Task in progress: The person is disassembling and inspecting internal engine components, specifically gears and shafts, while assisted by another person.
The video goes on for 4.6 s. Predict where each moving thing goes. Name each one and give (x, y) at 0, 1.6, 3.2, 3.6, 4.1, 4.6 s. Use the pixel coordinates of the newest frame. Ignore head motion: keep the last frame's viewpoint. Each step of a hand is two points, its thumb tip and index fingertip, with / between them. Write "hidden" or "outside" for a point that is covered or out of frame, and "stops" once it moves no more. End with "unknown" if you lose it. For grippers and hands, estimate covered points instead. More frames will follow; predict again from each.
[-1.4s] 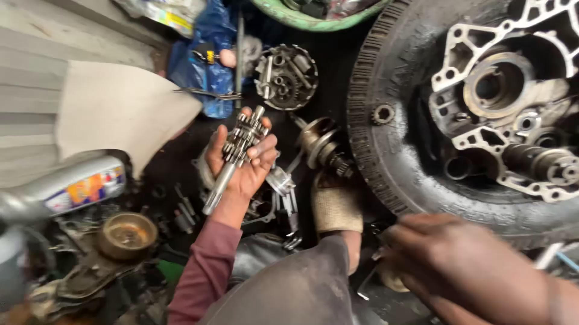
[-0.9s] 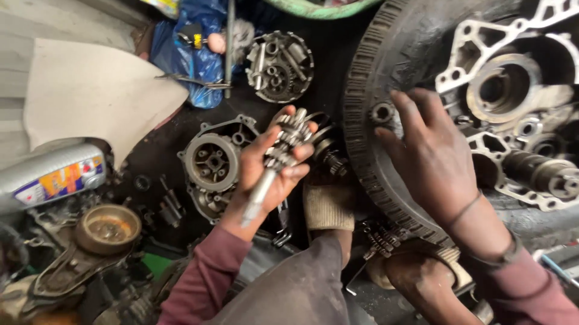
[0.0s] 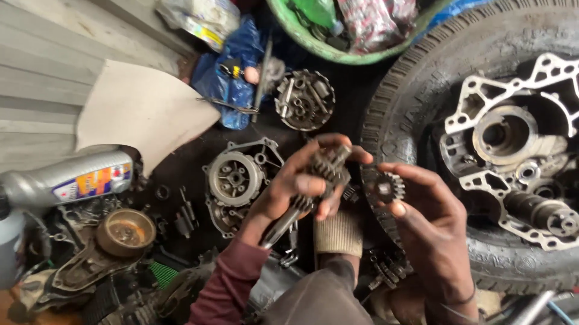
slim transmission shaft with small gears: (317, 182) (351, 224) (299, 176) (301, 203) (302, 218) (324, 182)
small loose gear: (387, 188) (371, 222) hidden hidden hidden hidden
left hand: (318, 184)/(350, 141) (365, 260)/(381, 166) (284, 160)/(309, 162) (287, 165)/(305, 166) (289, 174)/(310, 178) (323, 161)/(340, 172)
right hand: (392, 204)/(395, 169) (388, 243)/(374, 215) (393, 224)/(390, 196) (337, 241)/(337, 214) (392, 172)/(408, 155) (393, 177)/(398, 174)

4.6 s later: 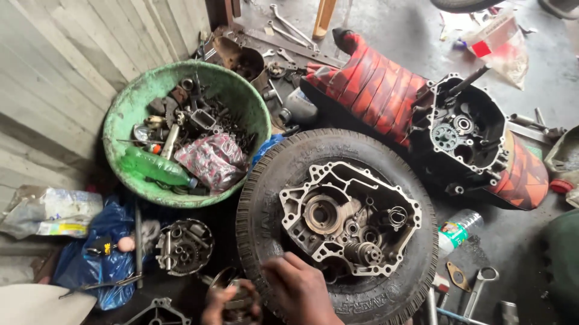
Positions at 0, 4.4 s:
slim transmission shaft with small gears: (235, 305) (196, 310)
left hand: (226, 287)/(245, 288) (160, 297)/(180, 276)

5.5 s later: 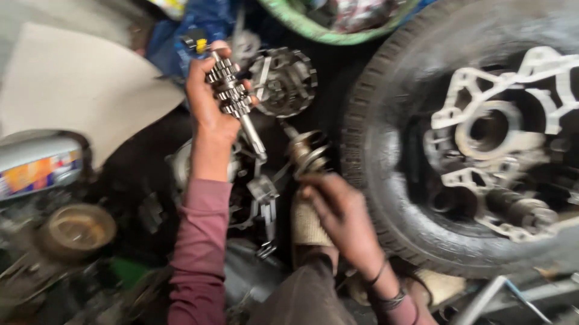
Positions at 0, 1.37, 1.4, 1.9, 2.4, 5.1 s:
slim transmission shaft with small gears: (233, 97) (286, 96) (286, 97) (292, 95) (295, 92) hidden
left hand: (212, 60)/(230, 57) (273, 65)/(276, 57) (273, 64)/(275, 57) (284, 67)/(277, 61) (276, 68)/(273, 58) unknown
right hand: (304, 194)/(302, 180) (302, 141)/(303, 135) (302, 141)/(304, 135) (298, 139)/(305, 131) (322, 247)/(303, 203) (378, 265)/(373, 227)

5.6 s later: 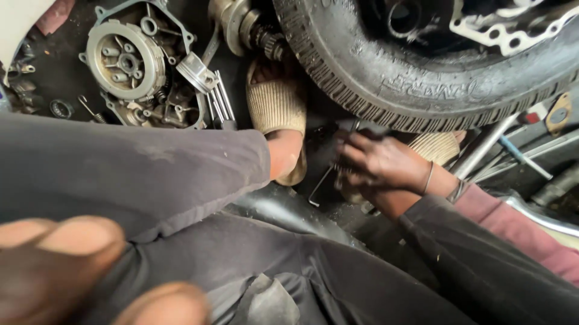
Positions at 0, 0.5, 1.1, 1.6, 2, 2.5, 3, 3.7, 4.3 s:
transmission shaft with large gears: (346, 158) (392, 174) (497, 137) (404, 154) (408, 53) (439, 51) (432, 73) hidden hidden
right hand: (352, 176)/(342, 145) (403, 205)/(385, 182) (449, 166)/(527, 168) (421, 222)/(451, 189) (357, 152)/(334, 140) (341, 157)/(330, 143) (385, 232)/(371, 215) unknown

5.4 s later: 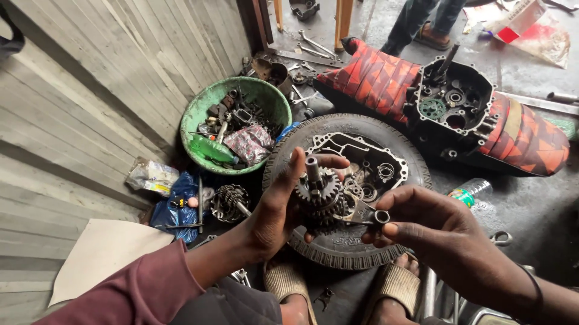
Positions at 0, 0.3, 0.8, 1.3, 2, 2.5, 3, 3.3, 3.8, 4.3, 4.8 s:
transmission shaft with large gears: (319, 196) (321, 194) (330, 199) (329, 200) (333, 207) (340, 197) (343, 200) (334, 200) (295, 164) (296, 162) (282, 135)
metal shift fork: (366, 213) (368, 213) (363, 214) (367, 212) (357, 224) (358, 225) (360, 225) (355, 215) (346, 197) (335, 175) hidden
left hand: (296, 149)/(344, 164) (301, 150)/(341, 160) (334, 171)/(351, 168) (334, 178)/(348, 168) (350, 201)/(353, 187) (365, 216)/(361, 169) (363, 231)/(360, 169) (352, 226)/(348, 168) (315, 171)/(303, 130) (313, 171)/(305, 133) (297, 142)/(298, 108)
right hand: (391, 230)/(379, 213) (393, 225)/(381, 210) (390, 219)/(375, 205) (391, 218)/(374, 207) (363, 238)/(357, 221) (363, 238)/(361, 205) (371, 240)/(373, 222) (366, 239)/(375, 232) (331, 185)/(337, 182) (341, 183)/(339, 173) (368, 210)/(368, 188)

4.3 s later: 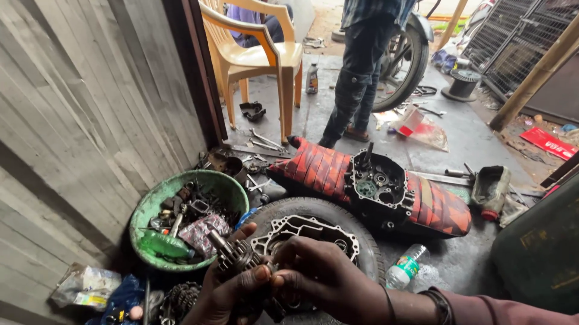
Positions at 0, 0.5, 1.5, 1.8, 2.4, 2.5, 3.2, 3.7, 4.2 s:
transmission shaft with large gears: (242, 264) (223, 244) (206, 288) (196, 295) outside outside outside (324, 323) (341, 284)
metal shift fork: hidden hidden hidden hidden (383, 322) (378, 322) outside outside (352, 299)
left hand: (257, 270)/(249, 233) (236, 248)/(235, 218) (216, 278)/(209, 249) (209, 283)/(197, 248) outside/(304, 299) outside/(319, 312) outside/(346, 314) outside/(341, 290) (353, 280)/(355, 275)
right hand: (278, 279)/(277, 270) (317, 298)/(314, 275) outside (348, 278)/(342, 269) outside/(382, 298) outside/(374, 311) outside outside/(333, 291) (359, 306)/(344, 279)

